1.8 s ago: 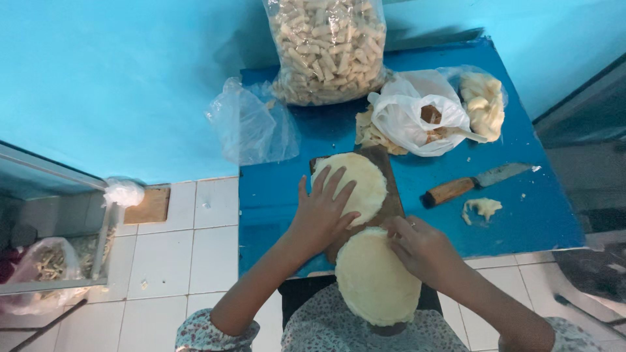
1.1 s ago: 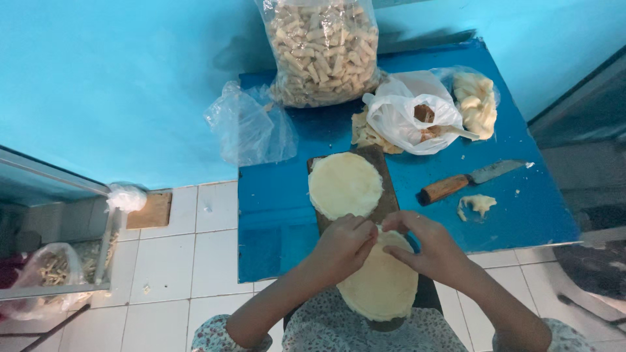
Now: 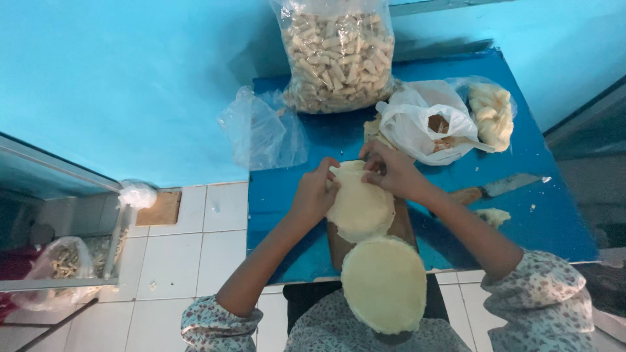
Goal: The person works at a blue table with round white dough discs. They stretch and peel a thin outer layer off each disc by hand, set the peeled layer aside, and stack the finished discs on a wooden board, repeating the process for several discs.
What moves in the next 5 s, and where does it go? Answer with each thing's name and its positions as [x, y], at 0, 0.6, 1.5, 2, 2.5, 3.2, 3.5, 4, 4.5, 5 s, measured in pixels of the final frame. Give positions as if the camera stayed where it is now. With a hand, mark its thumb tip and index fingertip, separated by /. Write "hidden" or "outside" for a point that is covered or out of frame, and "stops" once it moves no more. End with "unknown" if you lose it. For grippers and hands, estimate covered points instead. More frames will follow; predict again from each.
thin round dough sheet: [383, 285] [383, 285] [383, 285] [383, 285] [383, 285] [383, 287] [385, 284] [362, 207] [356, 197] [357, 194]
left hand: [337, 183]/[337, 163] [333, 179]/[335, 162] [350, 227]/[346, 214] [362, 243]/[362, 228] [337, 223]/[357, 202] [350, 256]/[357, 244] [378, 264]/[372, 252] [343, 185]/[335, 175] [329, 173]/[326, 168] [360, 208]/[358, 187]
right hand: [363, 180]/[364, 158] [358, 170]/[363, 146] [367, 200]/[369, 182] [365, 207]/[365, 189] [375, 233]/[364, 209] [391, 251]/[387, 236] [398, 260]/[394, 248] [373, 192]/[372, 157] [366, 176]/[368, 145] [394, 246]/[389, 229]

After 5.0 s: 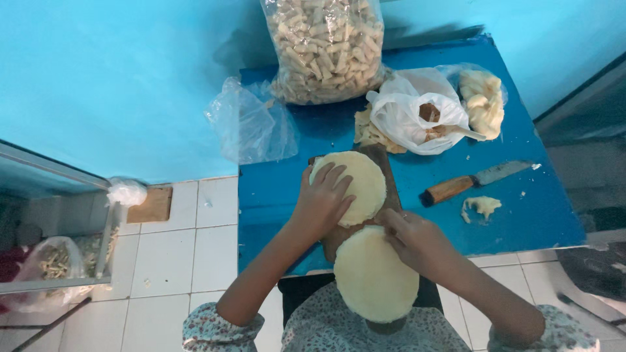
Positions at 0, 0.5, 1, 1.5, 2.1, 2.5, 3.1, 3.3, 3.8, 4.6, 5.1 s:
thin round dough sheet: [377, 274] [377, 265] [349, 186] [349, 189] [347, 183] [347, 183] [347, 183] [347, 183] hidden hidden hidden
thin round dough sheet: hidden hidden [377, 275] [377, 275] [377, 275] [377, 275] [378, 272] [365, 237] [351, 188] stops
left hand: [353, 199]/[350, 179] [369, 244]/[358, 233] [330, 169]/[327, 154] [322, 179]/[319, 156] [357, 223]/[355, 207] [357, 234]/[358, 226] [370, 246]/[363, 240] [353, 214]/[346, 208] [328, 173]/[325, 155] [342, 205]/[336, 193] [375, 253]/[370, 249]
right hand: [387, 237]/[382, 220] [382, 229]/[378, 203] [361, 175]/[361, 145] [369, 175]/[373, 144] [384, 241]/[378, 224] [380, 239]/[371, 223] [376, 253]/[375, 212] [379, 221]/[376, 188] [363, 167]/[368, 140] [377, 238]/[373, 223] [381, 242]/[380, 213]

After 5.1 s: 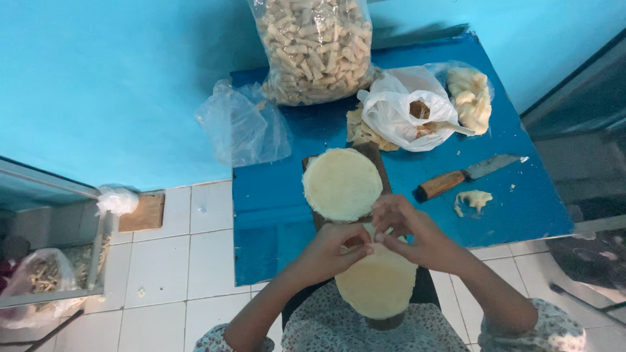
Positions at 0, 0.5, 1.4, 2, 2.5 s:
thin round dough sheet: [376, 272] [374, 266] [346, 187] [347, 196] [346, 195]
left hand: [372, 251]/[366, 247] [360, 244]/[354, 233] [322, 174]/[318, 155] [347, 193]/[341, 190] [345, 189]/[340, 185]
right hand: [377, 240]/[375, 211] [383, 234]/[374, 202] [353, 162]/[353, 132] [369, 214]/[367, 194] [360, 214]/[354, 200]

